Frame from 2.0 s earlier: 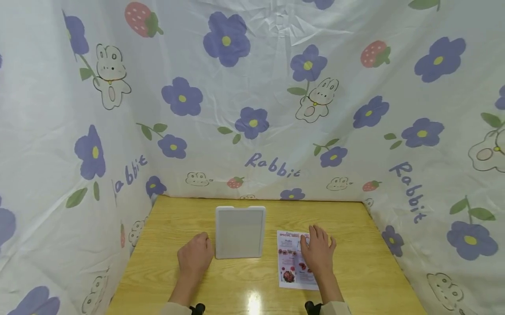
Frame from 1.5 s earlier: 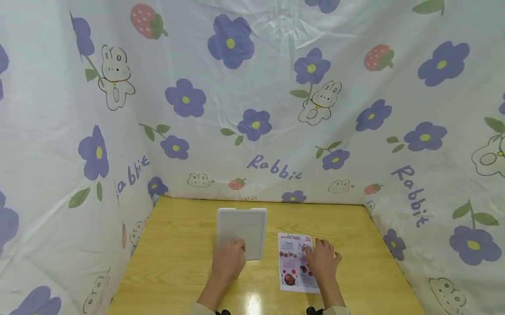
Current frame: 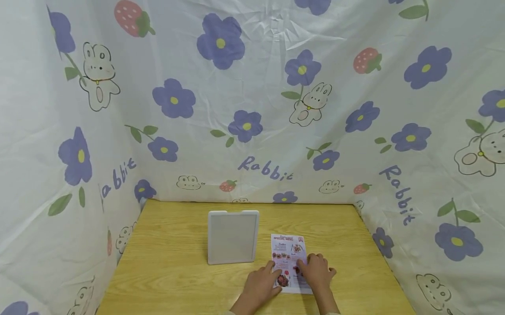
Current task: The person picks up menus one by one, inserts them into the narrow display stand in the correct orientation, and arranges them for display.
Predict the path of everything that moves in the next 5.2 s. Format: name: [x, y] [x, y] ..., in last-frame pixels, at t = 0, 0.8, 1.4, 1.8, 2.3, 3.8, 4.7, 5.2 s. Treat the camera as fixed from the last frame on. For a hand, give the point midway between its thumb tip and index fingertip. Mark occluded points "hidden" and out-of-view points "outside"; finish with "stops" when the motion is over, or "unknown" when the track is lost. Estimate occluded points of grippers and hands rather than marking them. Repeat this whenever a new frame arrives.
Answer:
left hand: [274, 277] [274, 277] [274, 278] [274, 278] [272, 268] [266, 260] [266, 260] [264, 256]
right hand: [295, 260] [293, 258] [295, 250] [299, 249] [300, 258] [298, 256] [298, 251] [297, 247]

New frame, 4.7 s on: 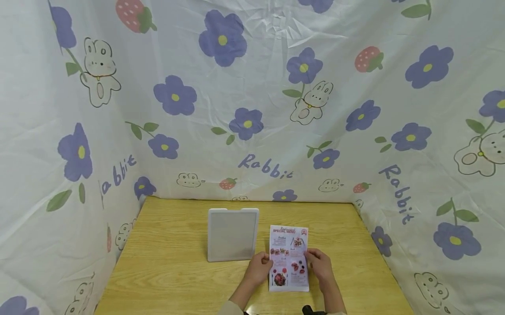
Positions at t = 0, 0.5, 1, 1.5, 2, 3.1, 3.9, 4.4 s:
printed paper menu: [289, 258] [288, 253] [289, 249] [288, 241] [290, 239] [289, 227] [285, 220] [285, 218]
left hand: [265, 258] [264, 253] [265, 249] [264, 241] [265, 238] [264, 228] [261, 220] [261, 217]
right hand: [297, 249] [297, 245] [298, 242] [298, 235] [299, 231] [298, 221] [296, 215] [296, 213]

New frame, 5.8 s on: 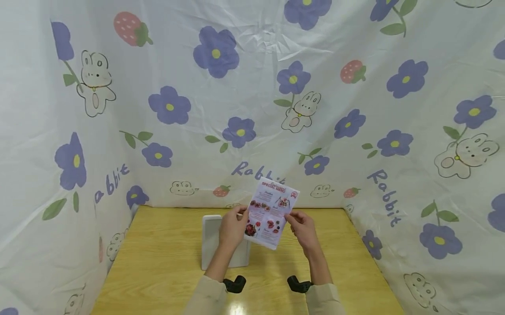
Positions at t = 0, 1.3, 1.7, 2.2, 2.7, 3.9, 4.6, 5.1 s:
printed paper menu: [271, 214] [261, 208] [261, 204] [260, 195] [257, 188] [253, 185] stops
left hand: [243, 208] [231, 214] [229, 213] [224, 208] [220, 200] [214, 197] stops
right hand: [278, 213] [269, 208] [270, 206] [269, 201] [263, 202] [258, 199] stops

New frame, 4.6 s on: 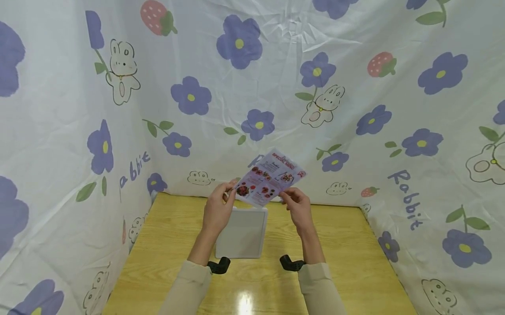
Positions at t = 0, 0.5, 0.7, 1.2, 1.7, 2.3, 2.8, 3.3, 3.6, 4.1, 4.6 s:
printed paper menu: [269, 179] [269, 179] [268, 179] [269, 179] [268, 180] [266, 182] [263, 183] [260, 187] [259, 186] [258, 188] [254, 192]
left hand: [230, 188] [230, 188] [229, 188] [230, 189] [229, 192] [229, 198] [229, 200] [226, 202] [226, 202] [227, 197] [227, 195]

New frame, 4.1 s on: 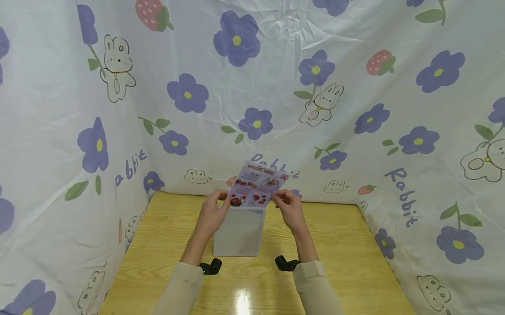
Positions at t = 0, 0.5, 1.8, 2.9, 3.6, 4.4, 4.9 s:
printed paper menu: [256, 186] [252, 190] [247, 196] [247, 203] [245, 208] [245, 211] [243, 215]

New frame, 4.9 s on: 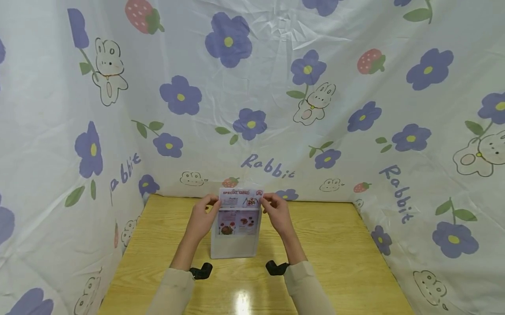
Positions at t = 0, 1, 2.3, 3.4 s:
printed paper menu: [239, 214] [237, 218] [237, 225] [236, 231]

